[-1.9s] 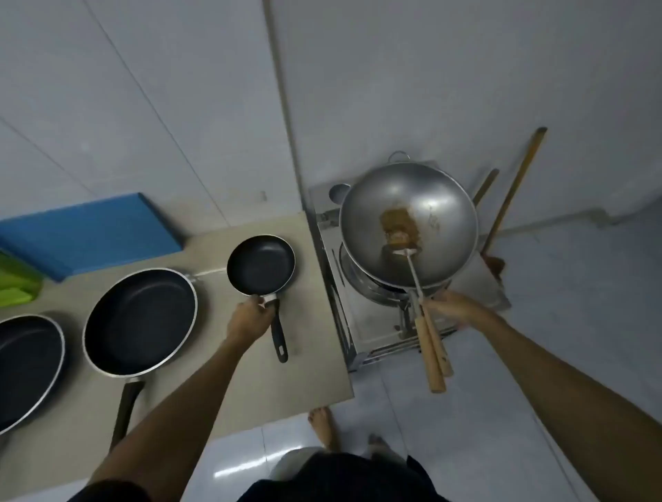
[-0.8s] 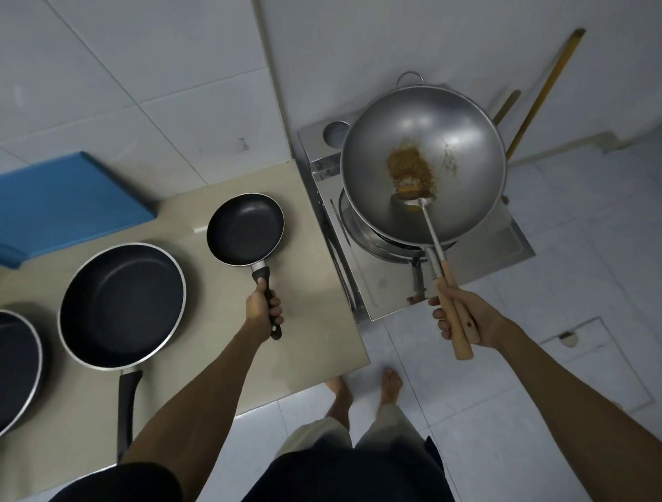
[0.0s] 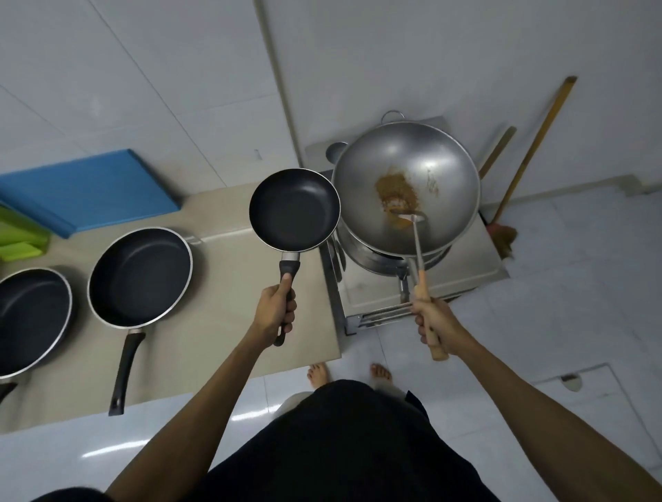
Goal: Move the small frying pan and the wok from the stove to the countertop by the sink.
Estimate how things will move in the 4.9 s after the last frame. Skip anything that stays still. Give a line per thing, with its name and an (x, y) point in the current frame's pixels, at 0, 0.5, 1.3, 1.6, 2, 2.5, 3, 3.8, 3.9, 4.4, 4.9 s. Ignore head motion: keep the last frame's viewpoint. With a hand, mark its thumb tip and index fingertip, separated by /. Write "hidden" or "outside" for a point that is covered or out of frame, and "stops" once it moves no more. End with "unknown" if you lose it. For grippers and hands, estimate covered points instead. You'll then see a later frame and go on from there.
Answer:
small black frying pan: (295, 210) (267, 246) outside outside outside outside outside outside outside outside outside
steel wok with spatula: (405, 189) (387, 200) (128, 306) outside outside outside outside outside outside outside outside
left hand: (289, 276)/(289, 299) (278, 315)/(284, 341) outside outside outside outside outside outside outside outside outside
right hand: (414, 311)/(415, 314) (456, 321)/(460, 322) (291, 405)/(292, 401) (176, 478)/(173, 474) outside/(12, 501) outside outside outside outside outside outside

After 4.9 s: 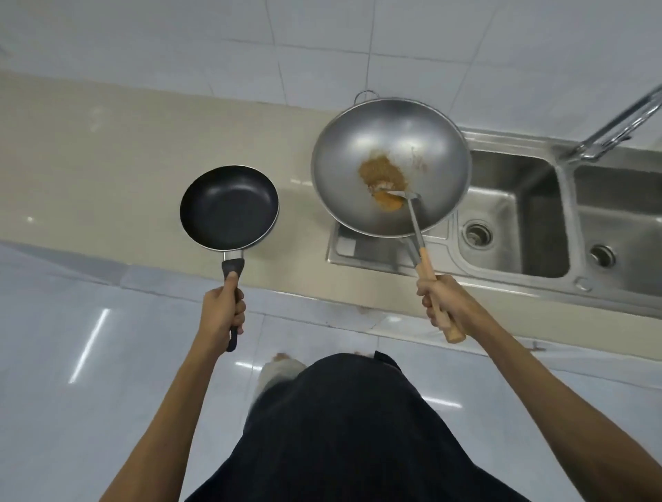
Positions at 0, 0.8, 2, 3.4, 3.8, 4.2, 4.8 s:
small black frying pan: (230, 208) (215, 153) (243, 172) (236, 154) stops
steel wok with spatula: (391, 168) (409, 163) (411, 167) stops
left hand: (233, 274)/(238, 297) (190, 206)/(188, 227) (227, 222)/(225, 243) (218, 200)/(207, 214) (224, 200)/(215, 213) (223, 205)/(220, 220) (211, 196)/(196, 197)
right hand: (418, 293)/(422, 293) (388, 273)/(392, 275) (379, 284)/(383, 287) (364, 285)/(373, 286) (364, 283)/(377, 287) (360, 284)/(383, 287) (366, 261)/(400, 272)

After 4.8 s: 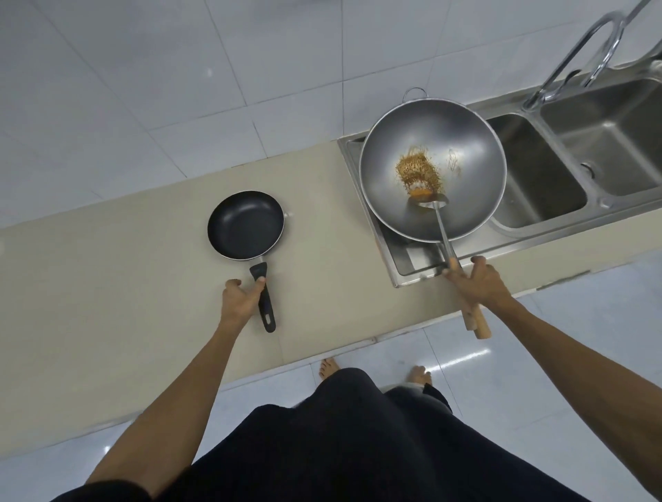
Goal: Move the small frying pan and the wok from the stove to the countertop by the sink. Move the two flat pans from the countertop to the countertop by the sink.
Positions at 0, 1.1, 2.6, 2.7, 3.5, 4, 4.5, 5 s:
left hand: (262, 279)/(241, 286) (625, 185)/(576, 161) outside outside outside outside outside outside
right hand: (444, 270)/(472, 264) outside outside outside outside outside outside outside

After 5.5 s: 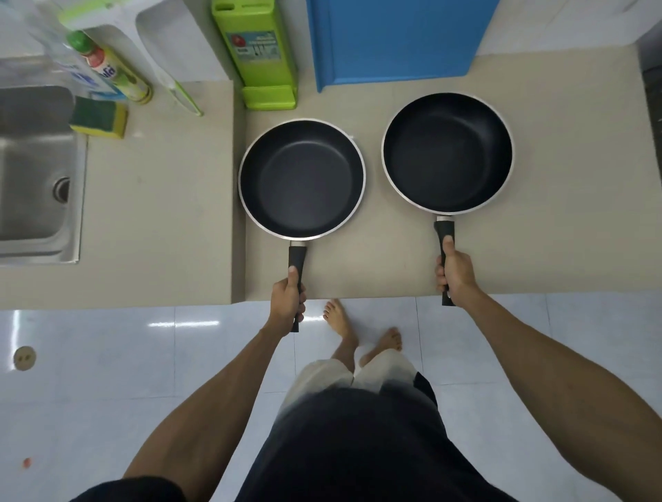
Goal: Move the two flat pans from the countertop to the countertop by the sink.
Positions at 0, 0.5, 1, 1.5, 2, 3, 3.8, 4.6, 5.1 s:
large black flat pan: (302, 179) (305, 165) (221, 178) outside outside outside outside outside outside
large black flat pan: (448, 153) (466, 146) (423, 120) (223, 158) (22, 204) outside outside outside outside
left hand: (293, 266)/(302, 292) (287, 274)/(295, 304) (232, 321)/(251, 348) (31, 434)/(74, 446) outside outside outside outside outside
right hand: (448, 237)/(441, 263) (492, 251)/(489, 283) (488, 245)/(501, 275) (285, 275)/(308, 302) (62, 300)/(84, 322) outside outside outside outside

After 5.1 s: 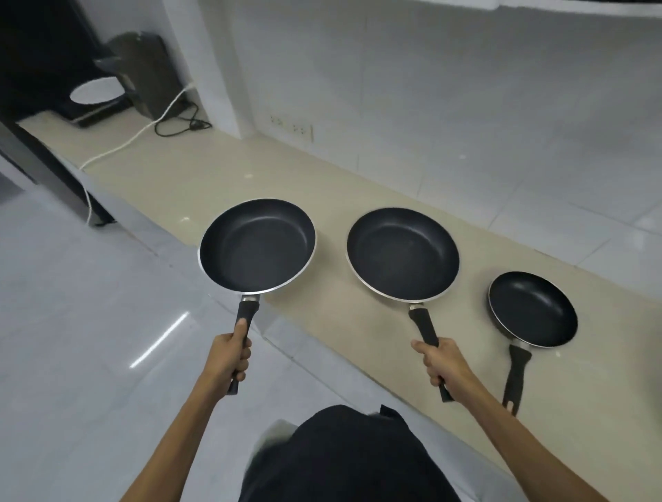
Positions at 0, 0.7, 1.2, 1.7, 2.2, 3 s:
large black flat pan: (258, 246) (269, 172) (277, 170) (271, 166) (264, 168) (250, 169)
large black flat pan: (402, 255) (388, 234) (380, 228) (374, 226) (367, 229) (365, 226)
left hand: (243, 319)/(245, 346) (240, 219)/(234, 237) (238, 209)/(230, 226) (233, 205)/(226, 222) (227, 209)/(221, 225) (219, 210)/(212, 225)
right hand: (414, 346)/(423, 353) (364, 307)/(369, 313) (344, 294)/(346, 302) (337, 290)/(338, 301) (326, 291)/(332, 302) (322, 290)/(326, 297)

